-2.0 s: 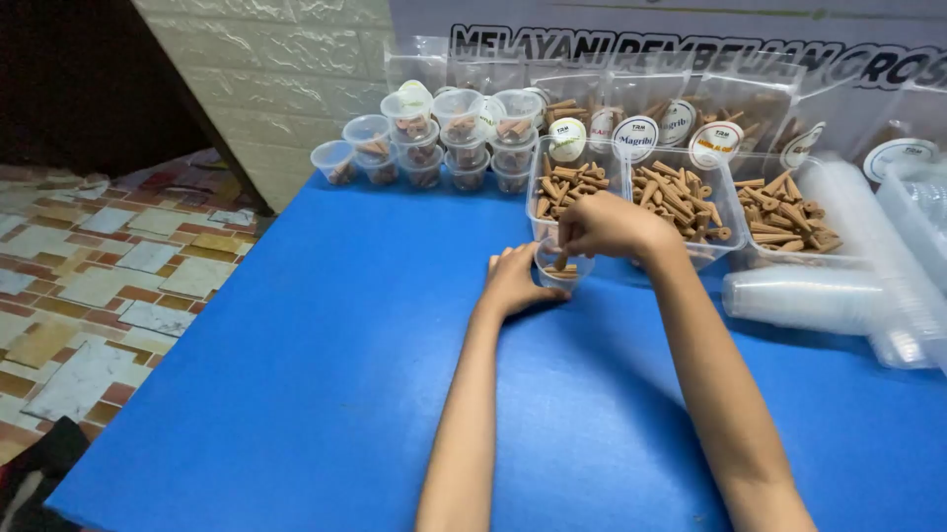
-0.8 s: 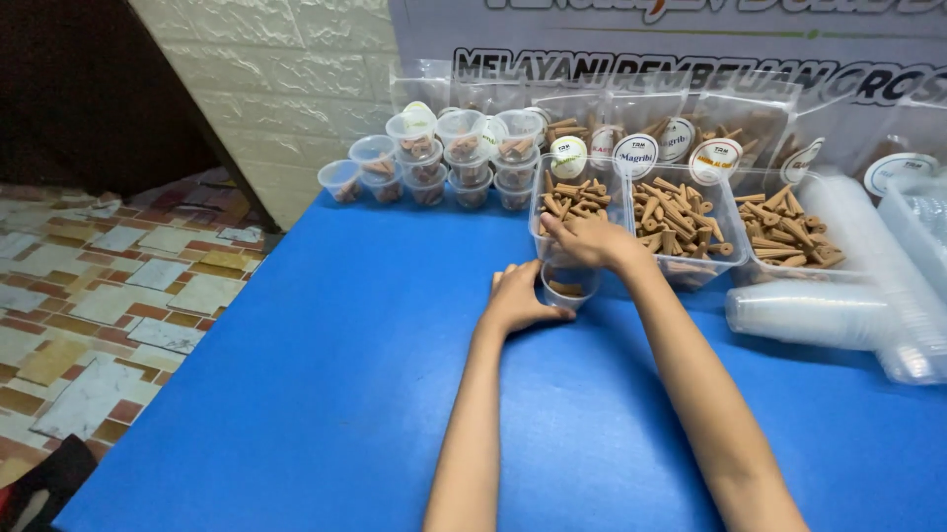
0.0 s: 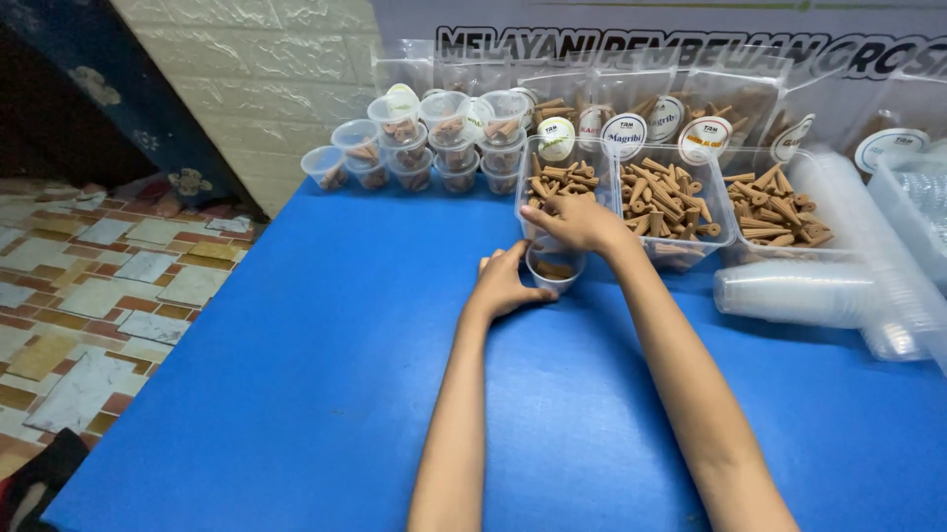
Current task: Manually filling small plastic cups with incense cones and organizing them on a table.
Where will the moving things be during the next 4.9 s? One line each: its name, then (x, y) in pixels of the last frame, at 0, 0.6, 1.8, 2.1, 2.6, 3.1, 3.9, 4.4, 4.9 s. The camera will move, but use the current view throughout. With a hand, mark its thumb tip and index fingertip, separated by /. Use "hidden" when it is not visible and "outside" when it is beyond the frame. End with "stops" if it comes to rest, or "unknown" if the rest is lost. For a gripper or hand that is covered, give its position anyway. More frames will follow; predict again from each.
small clear plastic cup: (553, 269) (587, 285) (896, 373) (905, 370) (690, 313) (671, 312) stops
round clear plastic lid: hidden hidden outside outside (746, 273) (656, 271) (658, 278) (662, 275) (668, 272)
left hand: (555, 300)/(540, 248) (585, 306)/(578, 275) (811, 393)/(796, 328) (813, 387)/(805, 316) (643, 331)/(639, 274) (638, 272)/(620, 234) (641, 255)/(639, 256) (647, 252)/(652, 246) (653, 252)/(655, 239)
right hand: (516, 207)/(539, 222) (582, 285)/(572, 275) outside outside (766, 236)/(748, 213) (656, 240)/(662, 230) (659, 254)/(656, 249) (669, 250)/(664, 246) (664, 253)/(665, 250)

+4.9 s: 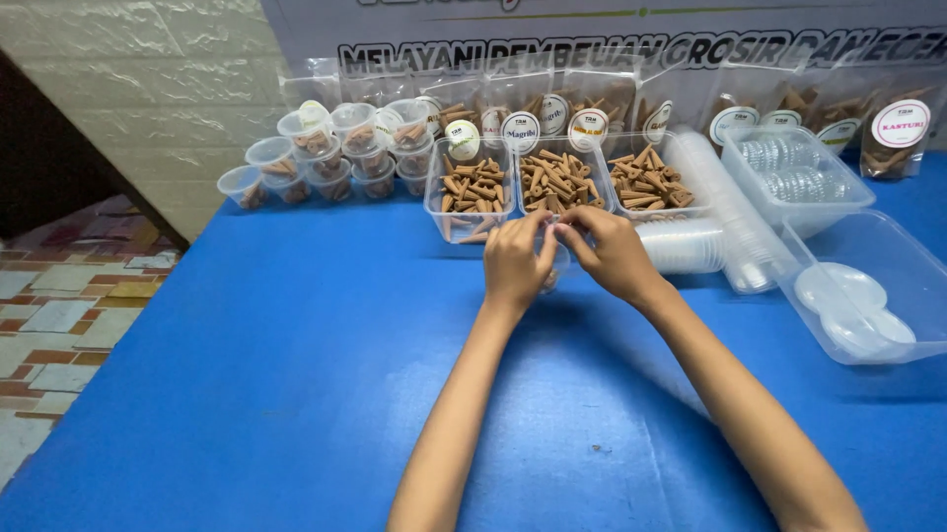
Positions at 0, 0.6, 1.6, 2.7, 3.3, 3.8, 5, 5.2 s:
round clear plastic lid: (564, 244) (570, 249) (573, 248) (573, 237) (573, 238) (565, 240) (544, 250) (543, 252)
left hand: (551, 228)/(550, 217) (551, 227)/(549, 226) (551, 230)/(552, 223) (568, 223)/(564, 213) (566, 227)/(566, 215) (554, 224)/(553, 217) (529, 288)/(530, 240) (538, 288)/(528, 244)
right hand: (556, 226)/(557, 224) (569, 217)/(568, 218) (581, 219)/(580, 225) (571, 222)/(569, 227) (568, 223)/(562, 223) (564, 229)/(555, 223) (550, 256)/(545, 237) (544, 300)/(540, 230)

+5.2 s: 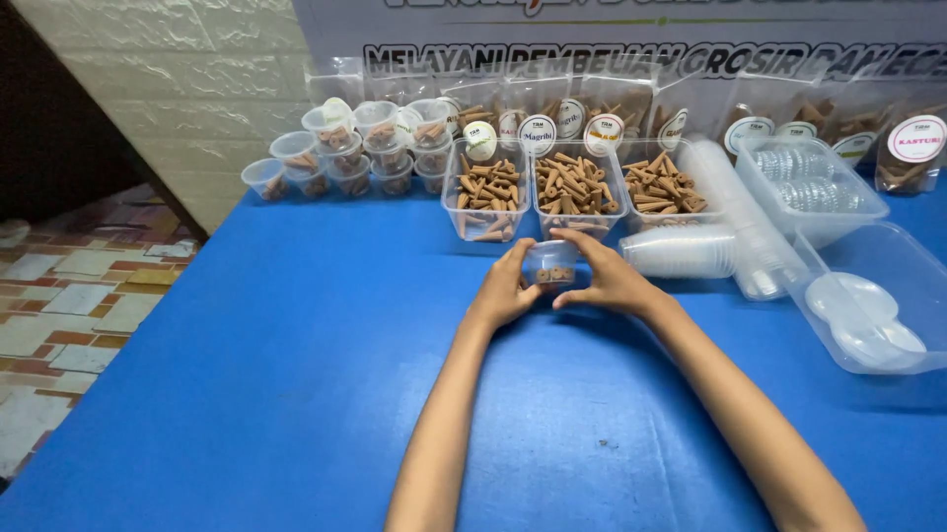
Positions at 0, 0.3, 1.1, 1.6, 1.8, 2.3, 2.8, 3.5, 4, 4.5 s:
small clear plastic cup: (553, 270) (552, 267) (553, 267) (443, 290) (359, 288) (303, 208) (299, 162) (287, 127) (297, 133) (295, 129)
round clear plastic lid: (553, 253) (551, 251) (552, 251) (445, 274) (357, 273) (305, 196) (300, 153) (289, 116) stops
left hand: (547, 289)/(539, 245) (549, 284)/(538, 247) (541, 286)/(540, 243) (426, 304)/(440, 268) (348, 304)/(357, 266) (302, 238)/(254, 190) (301, 207)/(286, 173) (293, 163)/(288, 139) (302, 167)/(299, 147) (372, 205)/(383, 205)
right hand: (553, 299)/(551, 230) (555, 291)/(552, 235) (560, 287)/(557, 243) (439, 311)/(451, 275) (365, 306)/(367, 274) (318, 231)/(313, 193) (301, 197)/(304, 159) (278, 163)/(273, 111) (283, 168)/(288, 118) (392, 227)/(379, 193)

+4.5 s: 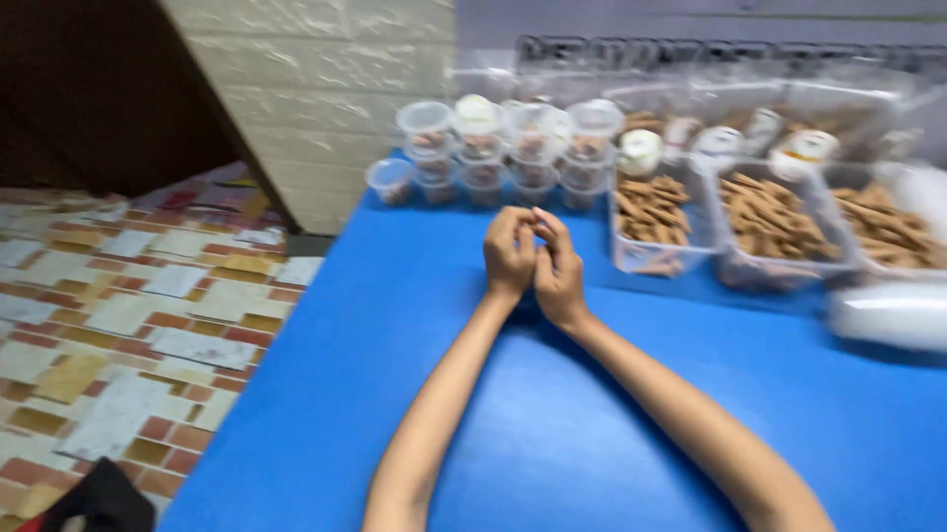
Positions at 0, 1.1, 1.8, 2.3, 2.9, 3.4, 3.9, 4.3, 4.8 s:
small clear plastic cup: hidden hidden hidden (793, 300) (661, 285) (668, 286) stops
left hand: (525, 223)/(538, 224) (867, 325)/(859, 294) (842, 313)/(851, 290) (774, 328)/(772, 265) (671, 312)/(632, 267) (683, 324)/(622, 250) (691, 321)/(629, 242) stops
right hand: (547, 250)/(539, 211) (830, 338)/(861, 313) (853, 321)/(895, 280) (790, 345)/(824, 296) (675, 307)/(672, 280) (637, 208)/(646, 198) (620, 222)/(637, 232) (626, 227)/(641, 246) (642, 231)/(647, 238)

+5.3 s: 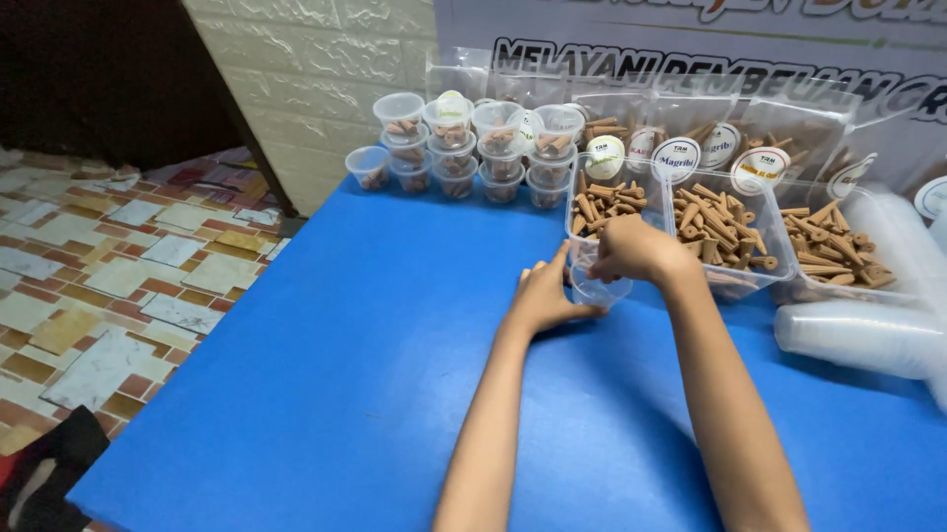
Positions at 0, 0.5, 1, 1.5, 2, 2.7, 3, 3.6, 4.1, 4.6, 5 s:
brown incense cone: hidden hidden hidden hidden hidden (588, 190) (593, 274) (593, 279) stops
right hand: (589, 278)/(604, 283) (572, 286)/(588, 292) (578, 196)/(590, 203) (569, 210)/(593, 244) (571, 220)/(587, 244) (585, 206)/(584, 210) (597, 284)/(582, 271) (585, 287)/(579, 283) (578, 209)/(593, 235) (591, 247)/(591, 245) (601, 270)/(602, 257)

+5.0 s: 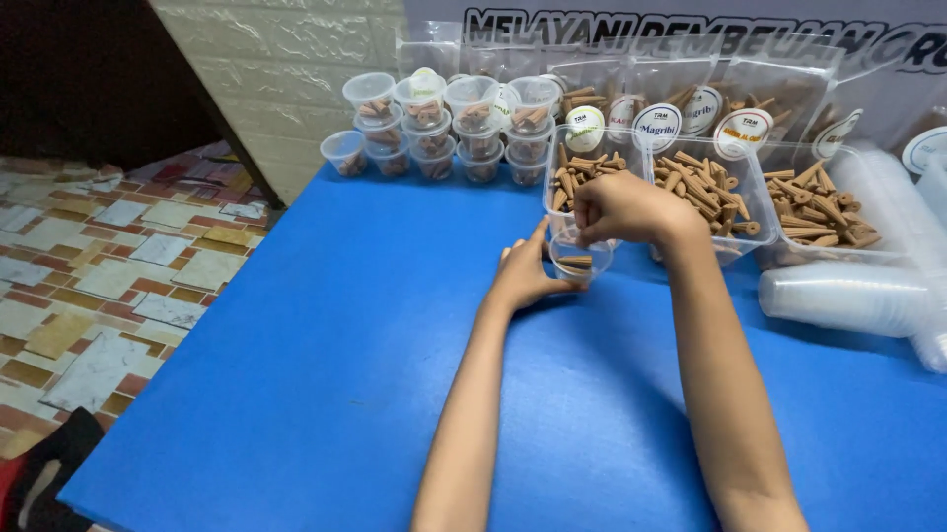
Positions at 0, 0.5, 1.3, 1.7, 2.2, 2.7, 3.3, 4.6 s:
small clear plastic cup: (579, 259) (576, 263) (576, 261) (578, 259) (580, 261) (581, 260) (574, 262) (797, 337)
brown incense cone: (589, 222) (572, 259) (579, 261) (576, 262) hidden hidden hidden hidden
left hand: (590, 290)/(547, 216) (588, 294)/(547, 217) (590, 290)/(547, 218) (589, 291)/(547, 215) (589, 293)/(547, 216) (592, 293)/(547, 218) (583, 293)/(545, 220) (792, 377)/(765, 308)
right hand: (582, 245)/(584, 233) (575, 261)/(569, 255) (576, 259)/(580, 256) (571, 195)/(574, 214) (551, 182)/(579, 208) (543, 186)/(589, 218) (570, 179)/(568, 219) outside

